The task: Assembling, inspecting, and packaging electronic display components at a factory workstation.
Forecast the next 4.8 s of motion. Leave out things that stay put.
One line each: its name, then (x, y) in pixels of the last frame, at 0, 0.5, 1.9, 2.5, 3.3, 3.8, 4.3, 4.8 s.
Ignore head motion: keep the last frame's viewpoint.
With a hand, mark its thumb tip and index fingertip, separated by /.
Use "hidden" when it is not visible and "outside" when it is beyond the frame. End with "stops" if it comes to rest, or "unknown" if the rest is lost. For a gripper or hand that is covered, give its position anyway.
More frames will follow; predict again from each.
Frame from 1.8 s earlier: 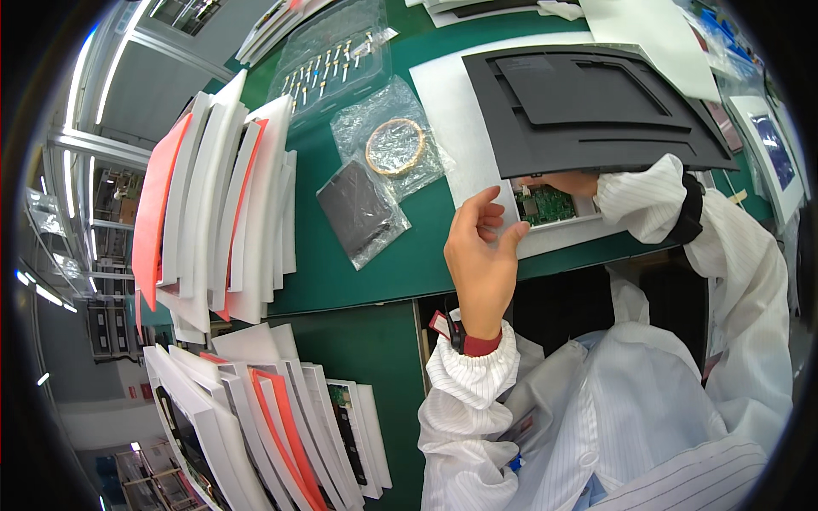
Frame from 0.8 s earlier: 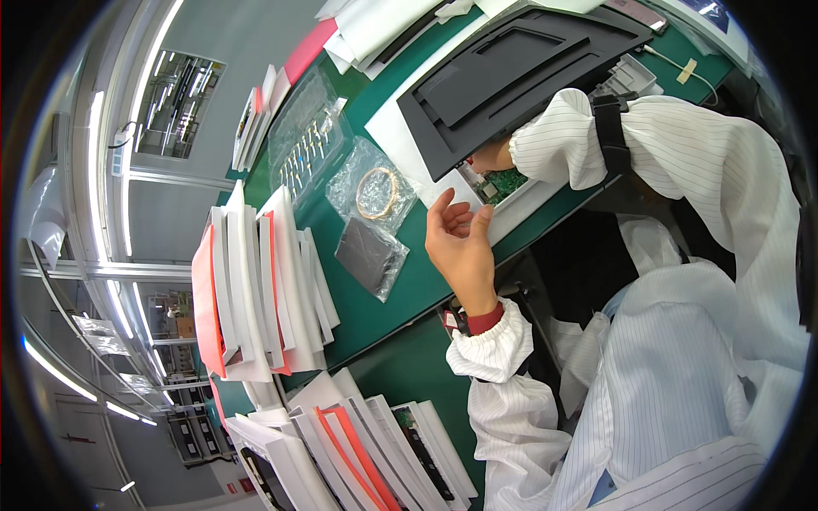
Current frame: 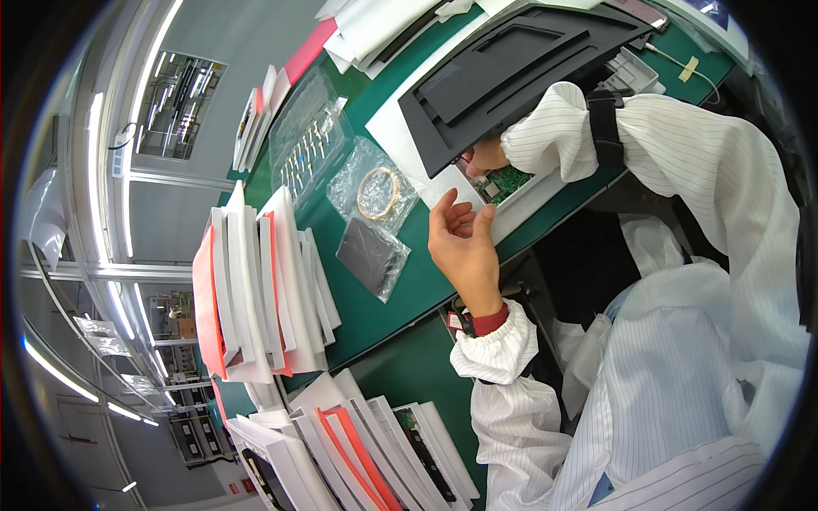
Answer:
black plastic back cover: (514, 70) (512, 74) (505, 87) (517, 70) (529, 92) (525, 95) (533, 93) (511, 80)
white-framed display unit: (505, 187) (505, 187) (505, 187) (505, 187) (505, 187) (583, 141) (586, 143) (578, 138)
left hand: (489, 206)/(456, 194) (492, 206)/(458, 192) (442, 171)/(428, 172) (457, 182)/(450, 179) (480, 185)/(462, 183) (488, 169)/(447, 165) (473, 148)/(445, 158) (435, 157)/(415, 158)
right hand: (475, 173)/(477, 156) (480, 164)/(481, 156) (597, 70)/(583, 49) (594, 16)/(592, 12) (593, 38)/(584, 22) (598, 41)/(581, 19) (578, 37)/(585, 35) outside/(563, 8)

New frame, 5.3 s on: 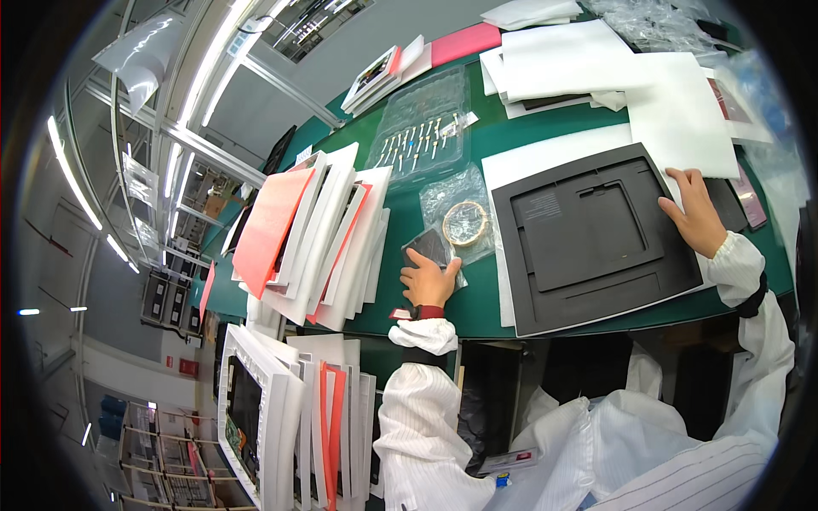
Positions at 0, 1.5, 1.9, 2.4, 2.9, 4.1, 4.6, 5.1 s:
black plastic back cover: (594, 236) (619, 218) stops
small black stand plate: (428, 252) (424, 237) (431, 184) (452, 176) (490, 176) (615, 211) (612, 216) (607, 218)
small clear plastic bag: (432, 257) (428, 221) (427, 179) (432, 157) (384, 179) (440, 233) stops
left hand: (453, 268)/(407, 252) (387, 227)/(418, 206) (383, 160)/(392, 165) (390, 120)/(394, 129) (322, 177)/(320, 169) (593, 212)/(576, 182) (592, 215)/(578, 179) (585, 196)/(565, 160)
right hand: (668, 199)/(671, 171) (449, 223)/(457, 222) (504, 149)/(472, 180) (477, 167)/(442, 186) (504, 157)/(499, 156) (622, 185)/(602, 157) (615, 193)/(606, 174) (619, 206)/(609, 185)

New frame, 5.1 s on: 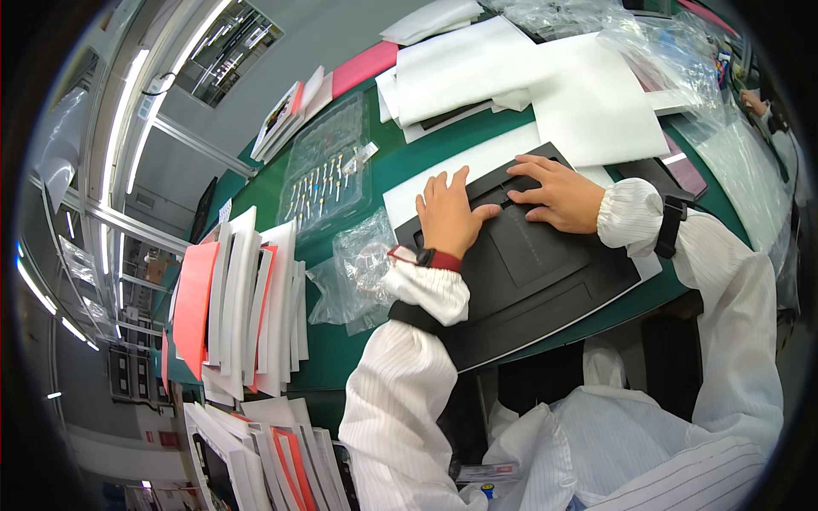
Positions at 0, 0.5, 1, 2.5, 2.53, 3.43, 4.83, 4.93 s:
black plastic back cover: (524, 268) (524, 268) (524, 268) (509, 242) (507, 239) hidden hidden hidden
white-framed display unit: hidden hidden hidden (535, 330) (531, 330) (430, 96) (460, 172) (463, 162)
small black stand plate: (521, 233) (528, 251) (527, 247) (520, 223) (518, 220) hidden hidden hidden
left hand: (495, 212)/(468, 177) (497, 217)/(473, 184) (497, 221)/(475, 185) (443, 345)/(448, 326) (427, 337)/(435, 318) (342, 178)/(336, 169) (358, 225)/(370, 229) (360, 217)/(371, 221)
right hand: (534, 214)/(520, 195) (525, 205)/(508, 169) (518, 208)/(505, 169) (606, 281)/(608, 266) (606, 271)/(609, 256) (529, 85)/(523, 87) (548, 147)/(546, 161) (550, 142)/(547, 156)

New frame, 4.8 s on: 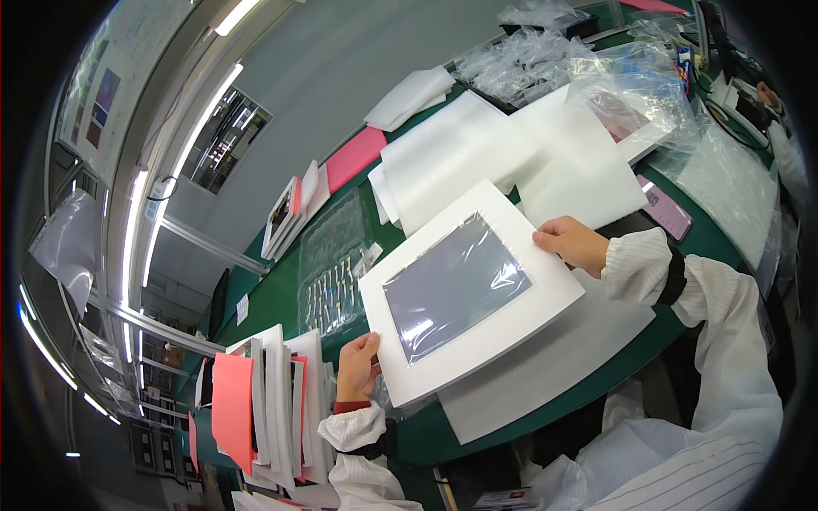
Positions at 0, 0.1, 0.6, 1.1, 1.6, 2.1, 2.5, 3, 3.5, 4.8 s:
white-framed display unit: (458, 289) (458, 280) (441, 207) (449, 213) (442, 213) stops
white foam sheet: (575, 166) (575, 166) (575, 166) (575, 166) (574, 147) (582, 111) (589, 136) stops
printed product leaflet: hidden hidden hidden hidden hidden hidden hidden (751, 335) (737, 343) (752, 420)
left hand: (374, 334)/(385, 334) (375, 327)/(385, 327) (378, 260)/(383, 255) (383, 260)/(392, 256) (379, 264)/(389, 263) (379, 261)/(386, 257) (382, 257)/(390, 252) (353, 289)/(337, 275) (474, 418)/(492, 368) (451, 422)/(461, 363)
right hand: (534, 236)/(534, 246) (535, 230)/(535, 240) (504, 166)/(502, 165) (603, 151)/(604, 131) (617, 149)/(614, 139) (646, 110)/(649, 104) (650, 130)/(657, 116) (784, 261)/(789, 246) (736, 396)/(740, 394) unknown

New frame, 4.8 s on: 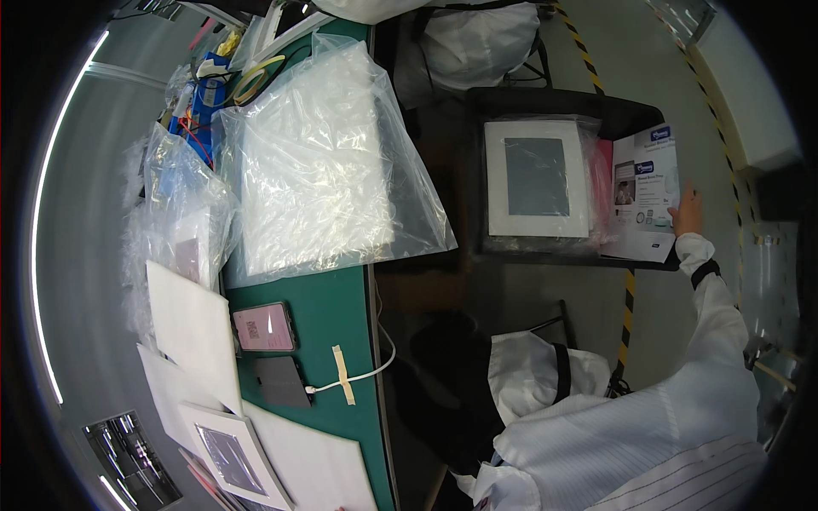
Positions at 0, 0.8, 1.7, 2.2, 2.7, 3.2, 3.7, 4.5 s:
white-framed display unit: (536, 178) (535, 171) (620, 172) (299, 435) outside (308, 453) (349, 329) (353, 378)
large clear plastic bag: (543, 192) (543, 185) (617, 218) (339, 464) outside outside outside outside
left hand: outside/(340, 509) outside/(343, 510) outside/(344, 503) outside outside outside outside outside
right hand: (675, 204)/(682, 193) (573, 196)/(575, 206) (713, 248)/(691, 236) (296, 492)/(306, 448) outside (313, 501)/(289, 472) (399, 360)/(382, 351) (373, 389)/(363, 384)

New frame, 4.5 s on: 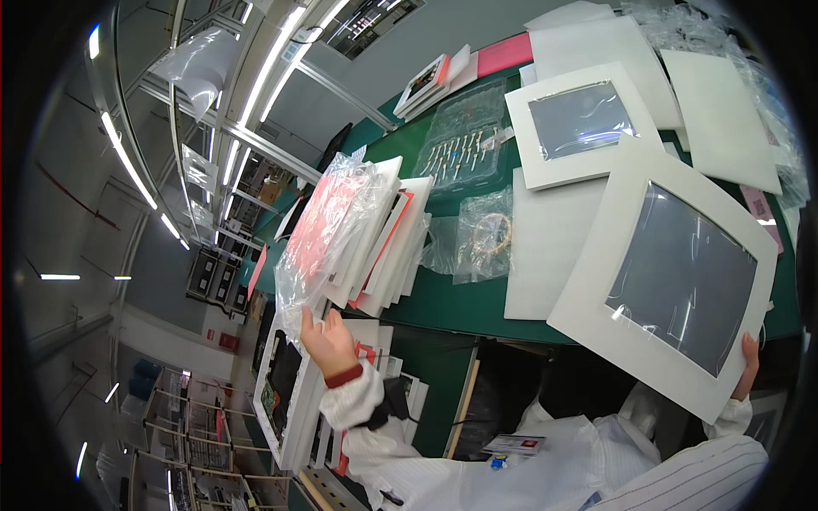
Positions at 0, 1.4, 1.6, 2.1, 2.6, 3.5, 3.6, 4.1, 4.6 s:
white-framed display unit: (683, 278) (634, 261) (647, 244) (655, 225) (634, 235) (633, 242) (629, 245) (604, 232) (588, 171)
left hand: (302, 308)/(316, 305) (491, 496)/(491, 493) (499, 504)/(498, 501) (505, 507)/(505, 503) (502, 499)/(503, 495) (486, 483)/(487, 479) (485, 481)/(486, 476) (477, 388)/(482, 371) (493, 226)/(485, 208)
right hand: (748, 334)/(734, 316) (723, 274)/(715, 248) (733, 258)/(716, 258) (737, 238)/(723, 245) (715, 235)/(703, 240) (713, 248)/(708, 229) (709, 249)/(705, 227) (699, 247)/(695, 202) (709, 197)/(703, 143)

